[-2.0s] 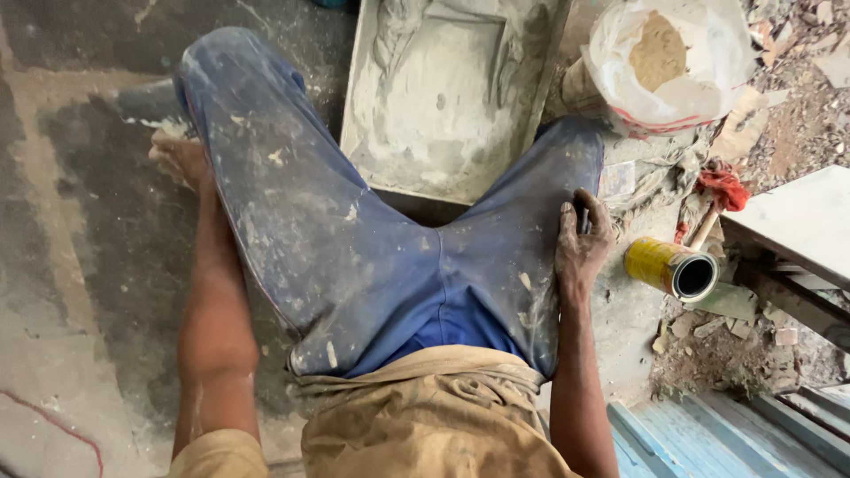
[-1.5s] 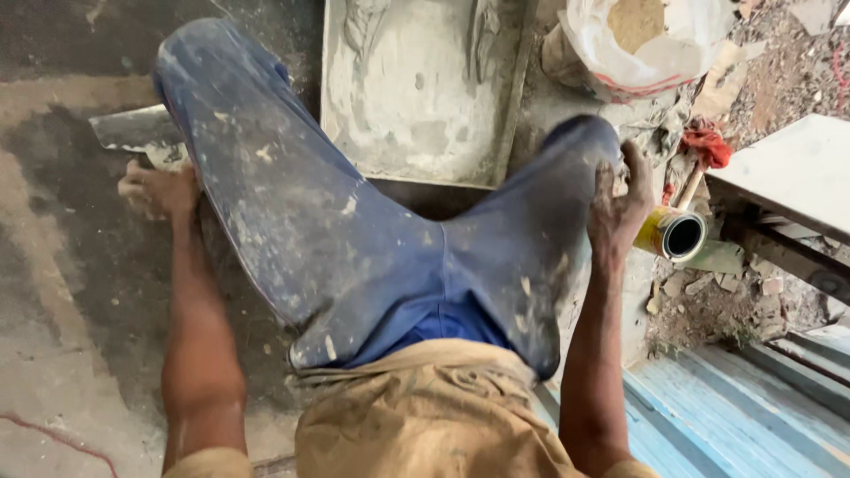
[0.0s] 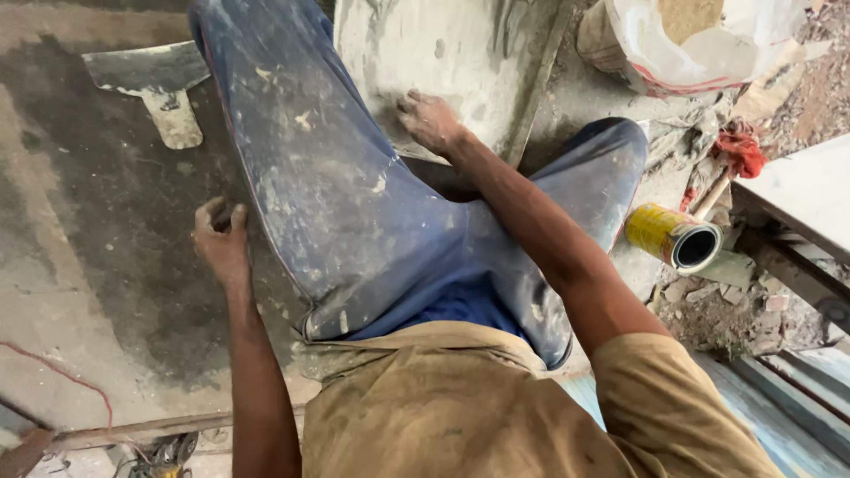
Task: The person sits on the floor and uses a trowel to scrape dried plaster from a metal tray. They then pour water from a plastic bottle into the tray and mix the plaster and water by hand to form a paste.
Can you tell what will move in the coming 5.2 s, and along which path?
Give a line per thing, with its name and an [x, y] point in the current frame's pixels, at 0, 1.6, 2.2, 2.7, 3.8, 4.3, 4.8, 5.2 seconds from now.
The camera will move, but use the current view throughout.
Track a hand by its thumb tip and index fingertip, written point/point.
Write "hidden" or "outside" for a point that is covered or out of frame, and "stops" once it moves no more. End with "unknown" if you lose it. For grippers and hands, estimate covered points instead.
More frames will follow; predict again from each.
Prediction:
left hand: [241, 198]/[216, 189] outside outside outside unknown
right hand: [400, 119]/[390, 109] [630, 169]/[631, 163] unknown

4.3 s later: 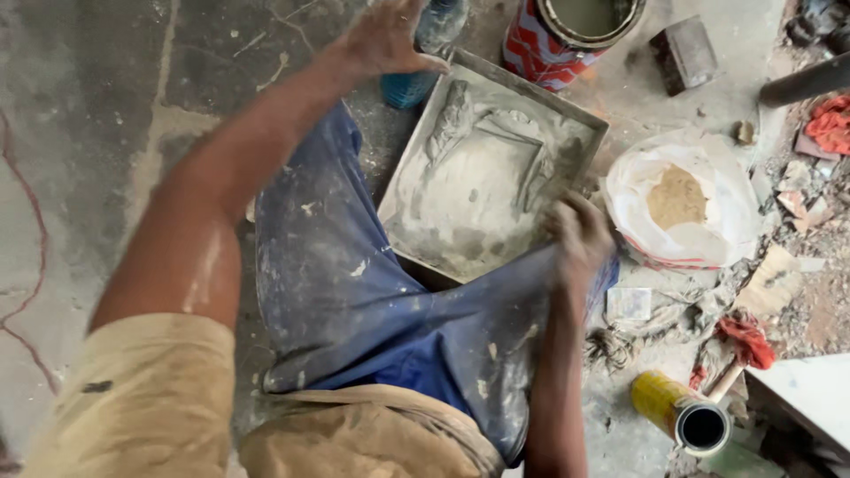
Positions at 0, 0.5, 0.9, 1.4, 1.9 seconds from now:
blue plastic water bottle: hidden [402, 52] [366, 102] [377, 119] [369, 125]
right hand: [563, 204]/[569, 188] [372, 78]/[399, 54] [436, 135]/[437, 121] [491, 127]/[489, 122] [486, 137]/[476, 127]

